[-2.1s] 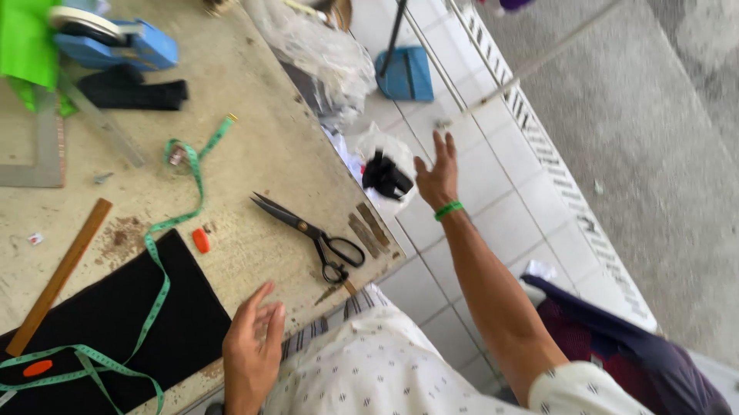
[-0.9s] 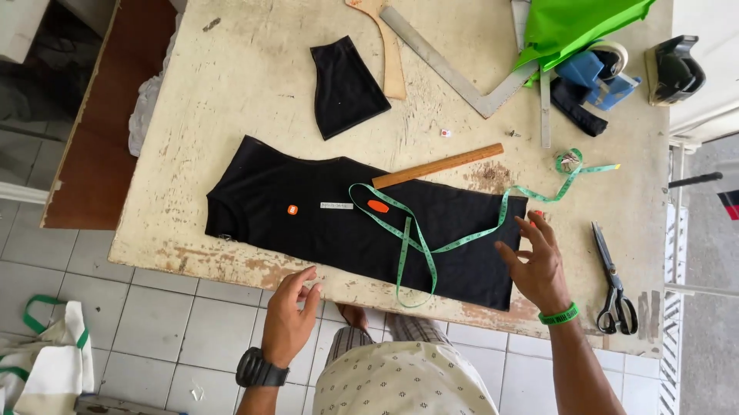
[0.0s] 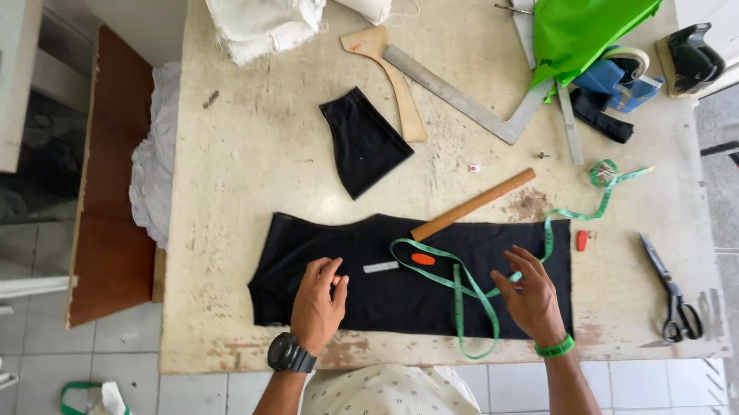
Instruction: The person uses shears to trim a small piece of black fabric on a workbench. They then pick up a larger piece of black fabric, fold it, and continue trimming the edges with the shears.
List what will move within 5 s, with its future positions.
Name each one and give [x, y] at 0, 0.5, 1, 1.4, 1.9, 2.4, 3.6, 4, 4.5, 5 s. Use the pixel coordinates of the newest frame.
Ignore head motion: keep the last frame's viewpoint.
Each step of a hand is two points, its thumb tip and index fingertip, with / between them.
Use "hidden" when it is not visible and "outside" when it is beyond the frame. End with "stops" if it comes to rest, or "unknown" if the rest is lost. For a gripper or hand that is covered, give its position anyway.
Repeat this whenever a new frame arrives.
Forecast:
small black fabric sleeve piece: [363, 142] [363, 142] [360, 136] [317, 152] [303, 155] [301, 154] [300, 155] [295, 148] [284, 155] [285, 151]
small black fabric sleeve piece: [365, 144] [365, 144] [361, 136] [321, 150] [307, 150] [320, 154] stops
left hand: [344, 278]/[342, 260] [362, 182]/[351, 157] [382, 185]/[369, 166] [310, 159]/[299, 162] [354, 164]/[349, 155] [358, 159]/[349, 148] [352, 154]/[351, 149] [325, 142]/[326, 140] [259, 140]/[259, 143] [268, 132]/[265, 139]
right hand: [495, 277]/[505, 254] [496, 306]/[509, 289] [491, 281]/[502, 262] [489, 284]/[499, 265] [489, 285]/[500, 268] [458, 237]/[466, 216] [357, 143]/[357, 136] [366, 136]/[371, 135] [356, 143]/[364, 137] [356, 145]/[364, 139]

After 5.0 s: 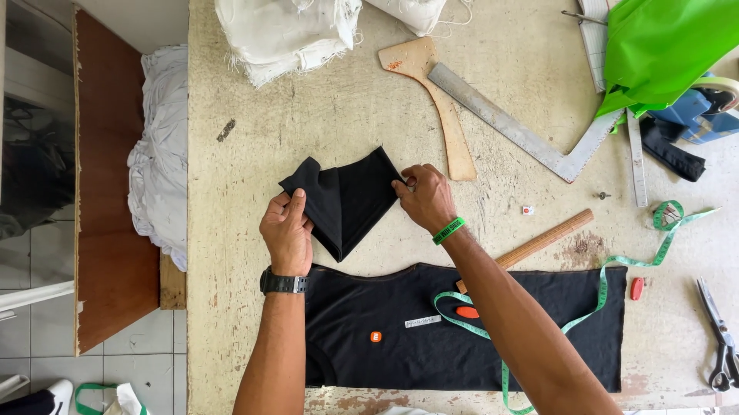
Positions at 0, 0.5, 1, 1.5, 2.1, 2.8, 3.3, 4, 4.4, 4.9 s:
small black fabric sleeve piece: [318, 198] [317, 197] [325, 243] outside outside outside outside outside outside outside
left hand: [304, 189]/[299, 195] [305, 190]/[302, 190] [298, 254]/[299, 256] outside outside outside outside outside outside outside
right hand: [394, 184]/[402, 175] [395, 185]/[403, 176] [437, 257]/[443, 238] outside outside outside outside outside outside outside

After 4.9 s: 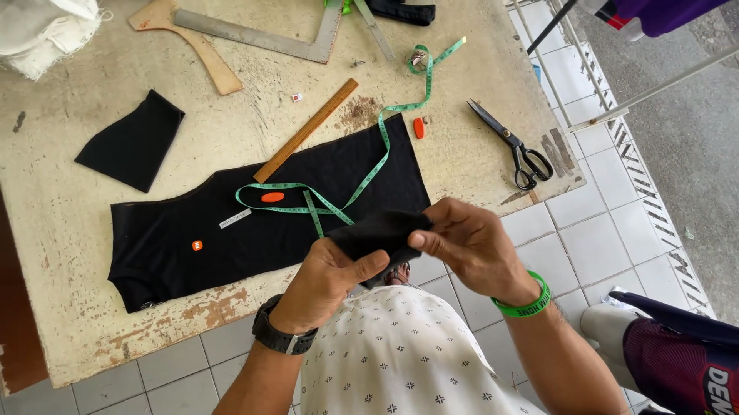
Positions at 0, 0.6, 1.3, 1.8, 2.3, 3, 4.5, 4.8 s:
small black fabric sleeve piece: [379, 239] [402, 231] [412, 224] [416, 221] [416, 215] [405, 224] [403, 202] [389, 170]
left hand: [381, 256]/[390, 223] [381, 245]/[367, 213] [385, 232]/[381, 203] [391, 237]/[388, 211] [383, 221]/[387, 202] [387, 235]/[396, 189] [349, 242]/[338, 222] [340, 235]/[323, 221]
right hand: [417, 238]/[412, 230] [427, 231]/[431, 213] [444, 223]/[445, 198] [447, 218]/[448, 195] [446, 207]/[448, 182] [414, 237]/[410, 205] [489, 180]/[487, 160] [449, 191]/[452, 182]

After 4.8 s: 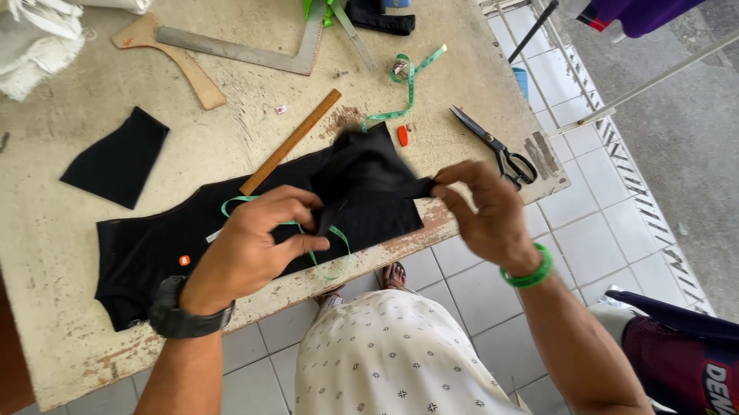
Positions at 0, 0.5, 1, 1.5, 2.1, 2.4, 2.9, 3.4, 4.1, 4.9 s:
small black fabric sleeve piece: [367, 179] [351, 251] [338, 239] [347, 230] [368, 225] [364, 209] [374, 281] [384, 240] [383, 206] [413, 200]
left hand: [321, 244]/[303, 231] [303, 281]/[287, 265] [288, 261]/[296, 251] [270, 239]/[284, 256] [312, 271]/[319, 272] [279, 244]/[283, 251] [329, 310]/[317, 297] [318, 217]/[306, 186] [387, 213]/[387, 205] [415, 187]/[415, 179]
right hand: [428, 197]/[430, 188] [439, 221]/[415, 212] [437, 242]/[399, 241] [439, 245]/[407, 242] [449, 237]/[435, 237] [453, 197]/[417, 200] [432, 275]/[430, 272] [444, 227]/[435, 193] [430, 217]/[433, 208] [439, 197]/[443, 196]

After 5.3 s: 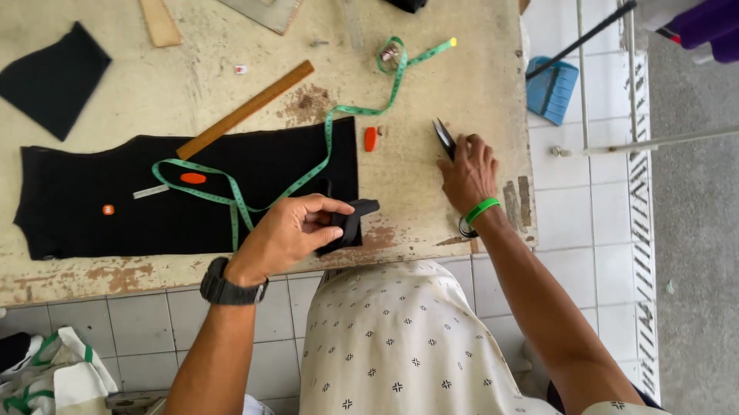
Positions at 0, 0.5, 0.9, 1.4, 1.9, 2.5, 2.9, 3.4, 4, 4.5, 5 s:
small black fabric sleeve piece: [344, 221] [284, 211] [320, 223] [328, 220] [338, 245] [350, 228] [351, 226] [353, 228] [353, 228] [358, 225] [359, 217]
black-handled tailor's shears: [460, 168] [470, 182] [421, 261] [433, 264] [440, 261] [441, 255] [440, 255] [445, 256] [444, 254] stops
left hand: [338, 234]/[353, 209] [282, 245]/[289, 207] [300, 253]/[316, 213] [321, 262]/[332, 201] [328, 244]/[340, 212] [333, 246]/[345, 211] [337, 246]/[345, 212] [337, 252]/[352, 215] [347, 254]/[363, 213] [356, 248]/[365, 206] [362, 238]/[364, 193]
right hand: [441, 164]/[458, 141] [447, 157]/[443, 139] [363, 258]/[369, 250] [360, 260]/[380, 237] [371, 254]/[394, 229] [367, 247]/[392, 228] [368, 251]/[390, 227] [372, 255]/[394, 232] [375, 254]/[397, 236] [377, 249]/[400, 234] [372, 240]/[399, 231]

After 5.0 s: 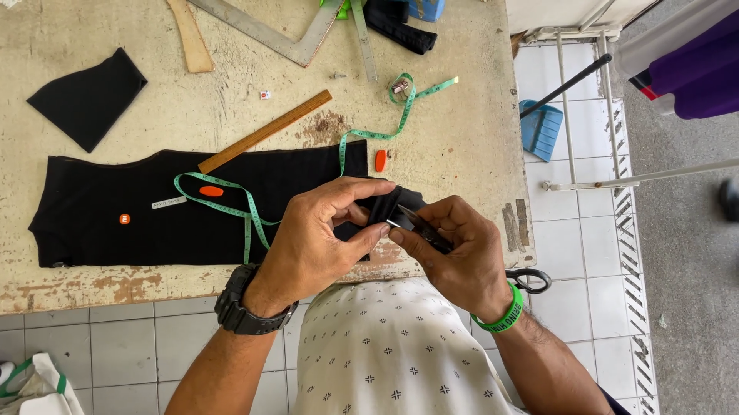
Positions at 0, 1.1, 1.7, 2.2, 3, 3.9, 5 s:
small black fabric sleeve piece: [388, 209] [395, 237] [395, 240] [395, 216] [391, 212] [399, 230] [401, 235]
black-handled tailor's shears: [456, 248] [470, 270] [471, 273] [458, 268] [454, 262] [480, 276] [479, 270]
left hand: [389, 229]/[394, 187] [391, 272]/[408, 225] [397, 275]/[414, 230] [396, 250]/[405, 206] [392, 245]/[403, 199] [390, 256]/[410, 205] [397, 260]/[415, 211]
right hand: [395, 235]/[419, 228] [403, 275]/[406, 270] [403, 273]/[408, 270] [402, 253]/[408, 247] [400, 245]/[404, 240] [413, 262]/[428, 243] [435, 254]/[442, 240]

